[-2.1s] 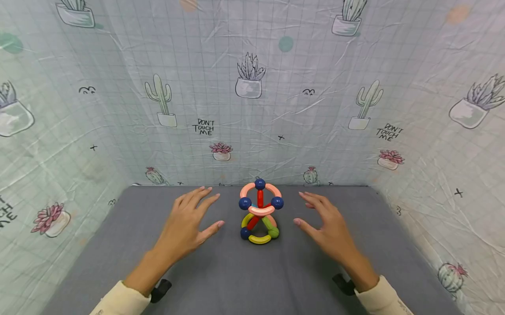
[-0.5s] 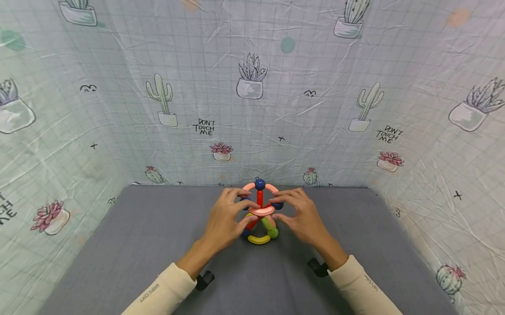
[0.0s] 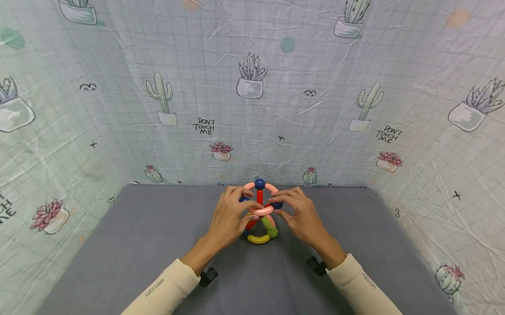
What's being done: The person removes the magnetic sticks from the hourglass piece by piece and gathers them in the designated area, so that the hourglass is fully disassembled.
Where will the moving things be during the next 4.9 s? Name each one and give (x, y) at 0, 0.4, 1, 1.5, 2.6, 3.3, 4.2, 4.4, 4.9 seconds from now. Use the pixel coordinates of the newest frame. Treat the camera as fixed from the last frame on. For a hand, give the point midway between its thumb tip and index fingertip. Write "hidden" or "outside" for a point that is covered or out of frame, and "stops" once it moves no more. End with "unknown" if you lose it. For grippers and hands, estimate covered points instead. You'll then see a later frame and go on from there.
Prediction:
pink curved magnetic stick: (262, 211) (261, 214) (254, 215) (248, 213) (202, 222) (154, 246) (116, 288) stops
left hand: (258, 213) (256, 212) (250, 215) (244, 215) (196, 226) (149, 250) (105, 292) (104, 291) (134, 270)

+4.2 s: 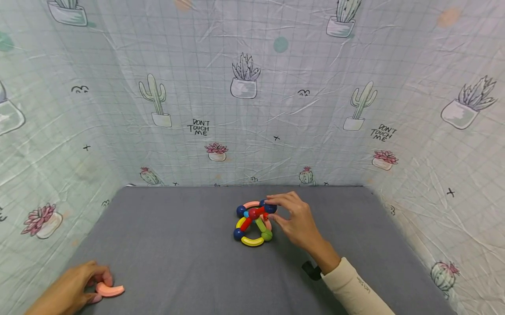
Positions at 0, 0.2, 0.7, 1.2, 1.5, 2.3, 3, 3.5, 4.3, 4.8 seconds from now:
dark blue magnetic ball: (271, 207) (271, 207) (271, 207) (270, 208) (270, 209) (266, 211) (262, 211) (262, 212) (256, 210) (253, 206)
left hand: (100, 295) (99, 295) (129, 273) (189, 241) (217, 231) (253, 216) (260, 214) (260, 216) (259, 211) (257, 207)

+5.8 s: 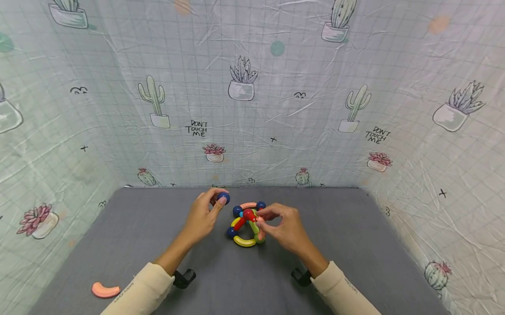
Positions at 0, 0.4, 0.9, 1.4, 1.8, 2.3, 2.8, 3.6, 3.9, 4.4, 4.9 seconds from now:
pink curved magnetic stick: (261, 229) (263, 239) (261, 257) (256, 272) (256, 275) stops
dark blue magnetic ball: (223, 199) (199, 196) (178, 194) (170, 197) (167, 199) (166, 202) stops
left hand: (225, 196) (201, 194) (179, 192) (170, 196) (168, 199) (166, 203) (167, 198) (209, 214) (226, 232) (250, 260) (252, 276)
right hand: (255, 220) (257, 230) (252, 246) (247, 261) (247, 265) (247, 265) (258, 232) (247, 216) stops

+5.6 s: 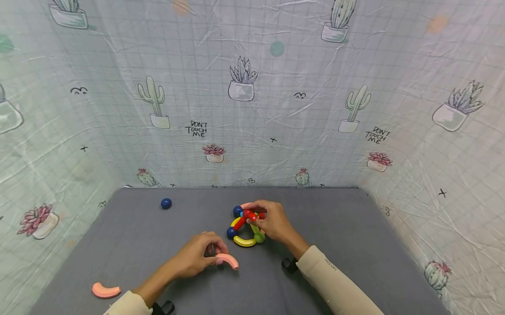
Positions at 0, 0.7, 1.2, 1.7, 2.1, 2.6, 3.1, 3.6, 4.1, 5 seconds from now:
pink curved magnetic stick: (106, 291) (106, 291) (106, 291) (106, 291) (106, 291) (111, 278) (115, 267) (122, 266) stops
pink curved magnetic stick: (229, 259) (169, 246) (133, 258) (130, 264) (132, 264) stops
left hand: (223, 260) (165, 245) (126, 261) (122, 268) (126, 271) (121, 279) (120, 269) (130, 268) (185, 240) (246, 216)

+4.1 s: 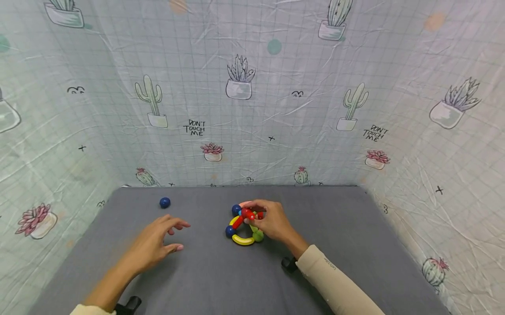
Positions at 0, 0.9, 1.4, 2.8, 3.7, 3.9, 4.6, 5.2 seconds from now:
short red magnetic stick: (250, 215) (251, 215) (252, 212) (279, 206) (325, 215) (330, 217) (341, 221) (345, 224)
left hand: (184, 238) (245, 215) (246, 214) (245, 221) stops
right hand: (243, 215) (245, 217) (245, 215) (274, 210) (321, 220) (327, 221) (339, 225) (346, 228)

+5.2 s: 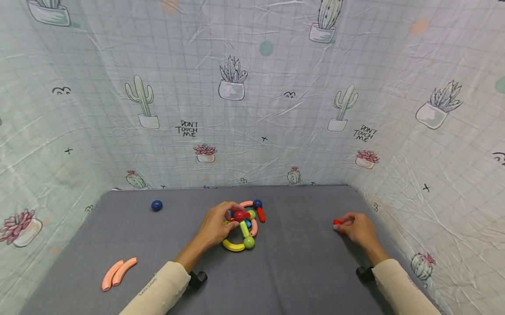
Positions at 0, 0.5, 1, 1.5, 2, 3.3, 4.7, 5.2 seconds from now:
short red magnetic stick: (337, 223) (349, 236) (353, 243) stops
left hand: (240, 219) (239, 218) (239, 218) (243, 221) (237, 214) (233, 205) stops
right hand: (337, 227) (349, 239) (340, 228) (292, 217) (263, 213) (239, 204) (233, 202) (233, 201)

